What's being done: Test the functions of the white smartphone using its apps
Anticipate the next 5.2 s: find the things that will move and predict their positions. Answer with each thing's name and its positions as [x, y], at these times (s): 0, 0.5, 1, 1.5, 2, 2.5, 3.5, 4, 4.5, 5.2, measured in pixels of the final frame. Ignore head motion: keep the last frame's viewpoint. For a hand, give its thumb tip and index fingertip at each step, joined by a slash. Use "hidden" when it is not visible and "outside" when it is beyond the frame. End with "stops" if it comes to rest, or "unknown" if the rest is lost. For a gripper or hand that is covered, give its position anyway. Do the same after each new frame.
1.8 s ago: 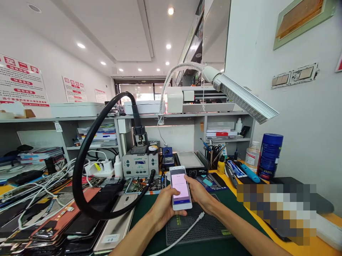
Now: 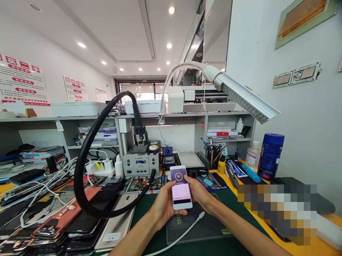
left hand: [176, 181]/[185, 184] [176, 181]/[185, 182] [182, 194]/[185, 184] [180, 192]/[185, 184] [180, 192]/[185, 185] [175, 182]/[185, 184] [171, 175]/[185, 181] [169, 174]/[185, 180] stops
right hand: [183, 175]/[176, 184] [184, 175]/[176, 181] [184, 175]/[175, 182] [184, 175]/[175, 182] [184, 174]/[175, 184] [184, 174]/[176, 184] [184, 180]/[175, 180] [183, 188]/[175, 181] [186, 200]/[174, 181] [186, 201]/[174, 179]

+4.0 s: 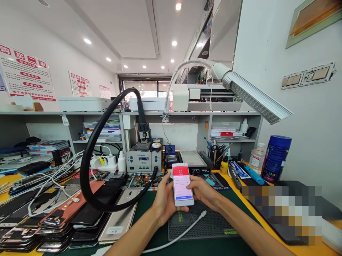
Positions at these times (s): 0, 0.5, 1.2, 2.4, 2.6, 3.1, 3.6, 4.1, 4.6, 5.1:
right hand: [186, 186]/[178, 180] [189, 198]/[177, 179] [189, 199]/[177, 177] [191, 168]/[178, 175] [190, 169]/[178, 175] [192, 167]/[178, 179] [189, 170]/[178, 177] [191, 168]/[177, 176] [190, 168]/[177, 175] [189, 171]/[178, 177]

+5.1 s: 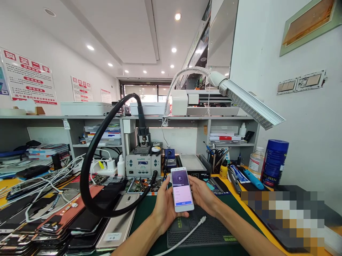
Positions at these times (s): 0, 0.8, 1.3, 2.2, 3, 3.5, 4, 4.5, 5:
right hand: [188, 175]/[177, 181] [190, 197]/[177, 183] [189, 197]/[177, 181] [191, 198]/[178, 184] [189, 203]/[177, 187] [186, 202]/[176, 186] [187, 201]/[177, 188] [188, 199]/[177, 187] [186, 177]/[174, 186]

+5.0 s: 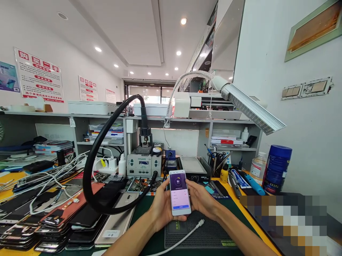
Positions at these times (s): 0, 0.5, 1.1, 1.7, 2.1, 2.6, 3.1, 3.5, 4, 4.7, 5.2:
right hand: [186, 178]/[174, 187] [184, 187]/[175, 186] [184, 182]/[175, 188] stops

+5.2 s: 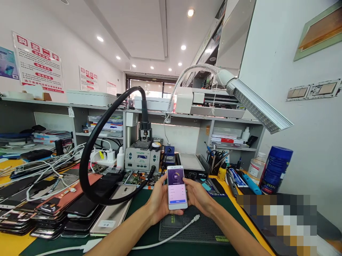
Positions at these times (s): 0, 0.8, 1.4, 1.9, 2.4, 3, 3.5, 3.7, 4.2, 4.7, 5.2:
left hand: [170, 173]/[185, 186] [171, 173]/[185, 187] [170, 173]/[185, 186] [170, 173]/[185, 186] [170, 173]/[186, 186] [170, 173]/[185, 187] [170, 173]/[185, 187] [170, 173]/[185, 186] [168, 172]/[185, 184] [177, 180]/[185, 187] [174, 176]/[186, 184]
right hand: [183, 176]/[173, 183] [183, 176]/[173, 182] [183, 176]/[173, 181] [180, 198]/[173, 181] [182, 197]/[173, 182] [185, 200]/[173, 182] [182, 197]/[173, 183] [181, 192]/[173, 182] [181, 180]/[173, 180] stops

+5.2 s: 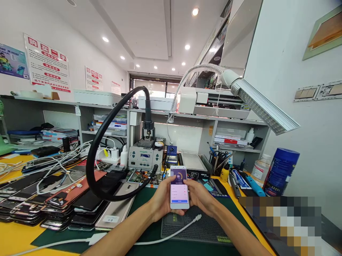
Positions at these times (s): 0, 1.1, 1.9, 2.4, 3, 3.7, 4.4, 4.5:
right hand: [183, 178]/[175, 182] [183, 194]/[175, 180] [183, 177]/[175, 181] [182, 178]/[176, 181] [182, 179]/[175, 180] [181, 192]/[175, 179] stops

